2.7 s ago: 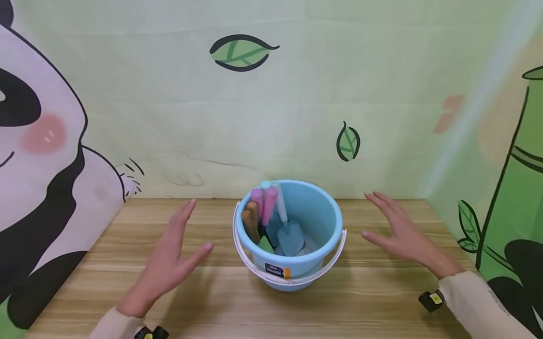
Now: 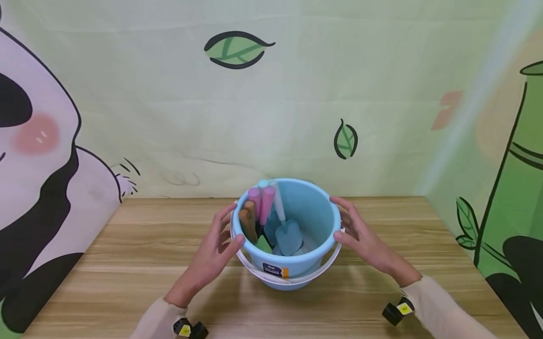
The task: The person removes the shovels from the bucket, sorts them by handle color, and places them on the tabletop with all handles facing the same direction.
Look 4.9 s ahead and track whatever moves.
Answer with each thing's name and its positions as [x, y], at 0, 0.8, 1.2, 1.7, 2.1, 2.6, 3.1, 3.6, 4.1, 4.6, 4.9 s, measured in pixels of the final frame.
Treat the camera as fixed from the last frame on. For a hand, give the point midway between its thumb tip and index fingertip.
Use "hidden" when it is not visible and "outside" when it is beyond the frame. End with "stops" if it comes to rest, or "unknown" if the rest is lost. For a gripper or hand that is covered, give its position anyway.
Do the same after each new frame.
light blue plastic bucket: [286, 234] [286, 233] [281, 233] [265, 233] [248, 234] [227, 235] [207, 237] [189, 240] [171, 241] [164, 242] [161, 242]
left hand: [241, 216] [241, 216] [236, 216] [220, 218] [202, 220] [181, 222] [160, 225] [143, 228] [125, 231] [119, 232] [116, 232]
right hand: [324, 212] [325, 211] [319, 209] [304, 209] [287, 208] [267, 208] [247, 208] [232, 209] [216, 210] [210, 210] [207, 210]

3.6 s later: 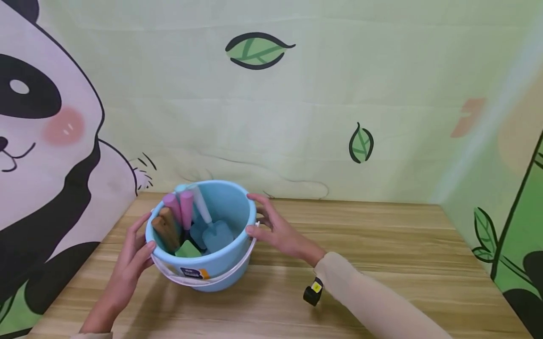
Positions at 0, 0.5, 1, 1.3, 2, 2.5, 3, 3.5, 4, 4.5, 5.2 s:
light blue plastic bucket: [202, 235] [185, 236] [178, 237] [175, 236] stops
blue shovel with pale handle: [210, 224] [210, 224] [210, 224] [210, 224] [210, 224] [210, 224] [210, 224] [210, 224] [210, 224] [210, 224] [167, 226]
left hand: [159, 222] [142, 224] [137, 224] [133, 224] stops
right hand: [245, 207] [230, 207] [224, 207] [221, 207] [220, 207] [215, 189] [197, 180] [177, 176] [164, 181] [167, 189] [167, 193]

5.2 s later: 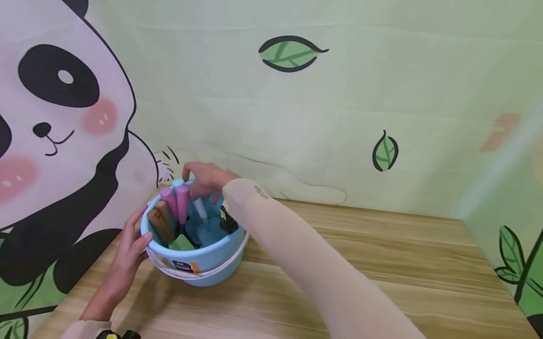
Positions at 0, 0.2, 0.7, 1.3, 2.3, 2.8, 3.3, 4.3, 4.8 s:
blue shovel with pale handle: [204, 218] [205, 218] [205, 218] [205, 213] [205, 200] [207, 190] [206, 180] [210, 169] [239, 149]
right hand: [191, 188] [191, 188] [193, 187] [196, 182] [200, 168] [203, 158] [202, 147] [209, 134] [239, 115]

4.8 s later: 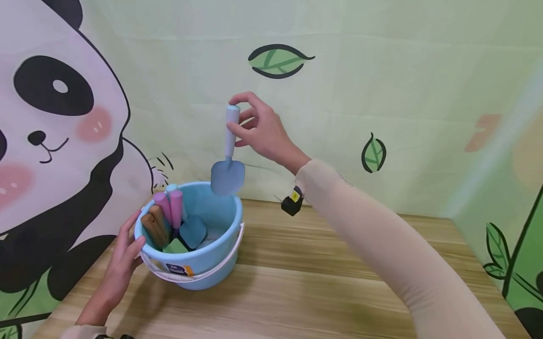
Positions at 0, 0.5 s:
blue shovel with pale handle: [230, 153] [262, 147]
right hand: [229, 120] [263, 116]

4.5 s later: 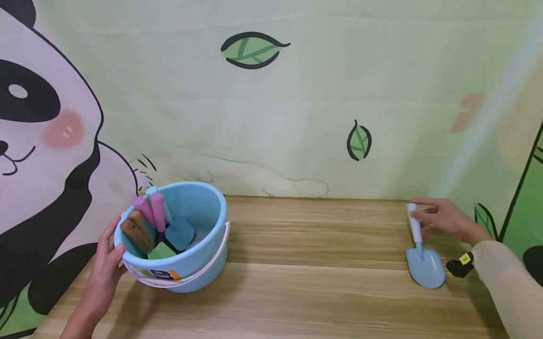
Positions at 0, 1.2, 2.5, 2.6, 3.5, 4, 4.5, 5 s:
right hand: [395, 206] [392, 215] [391, 218] [391, 218] [393, 218] [394, 215] [393, 209] [388, 200]

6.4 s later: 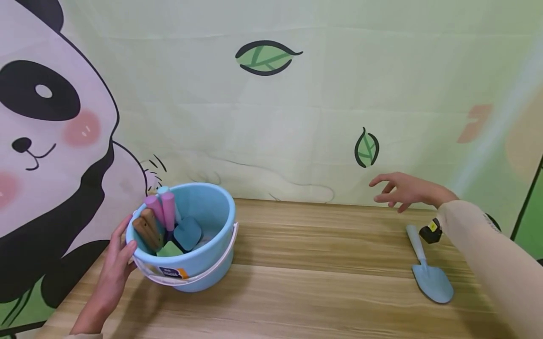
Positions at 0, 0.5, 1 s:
right hand: [360, 192] [344, 188] [331, 180]

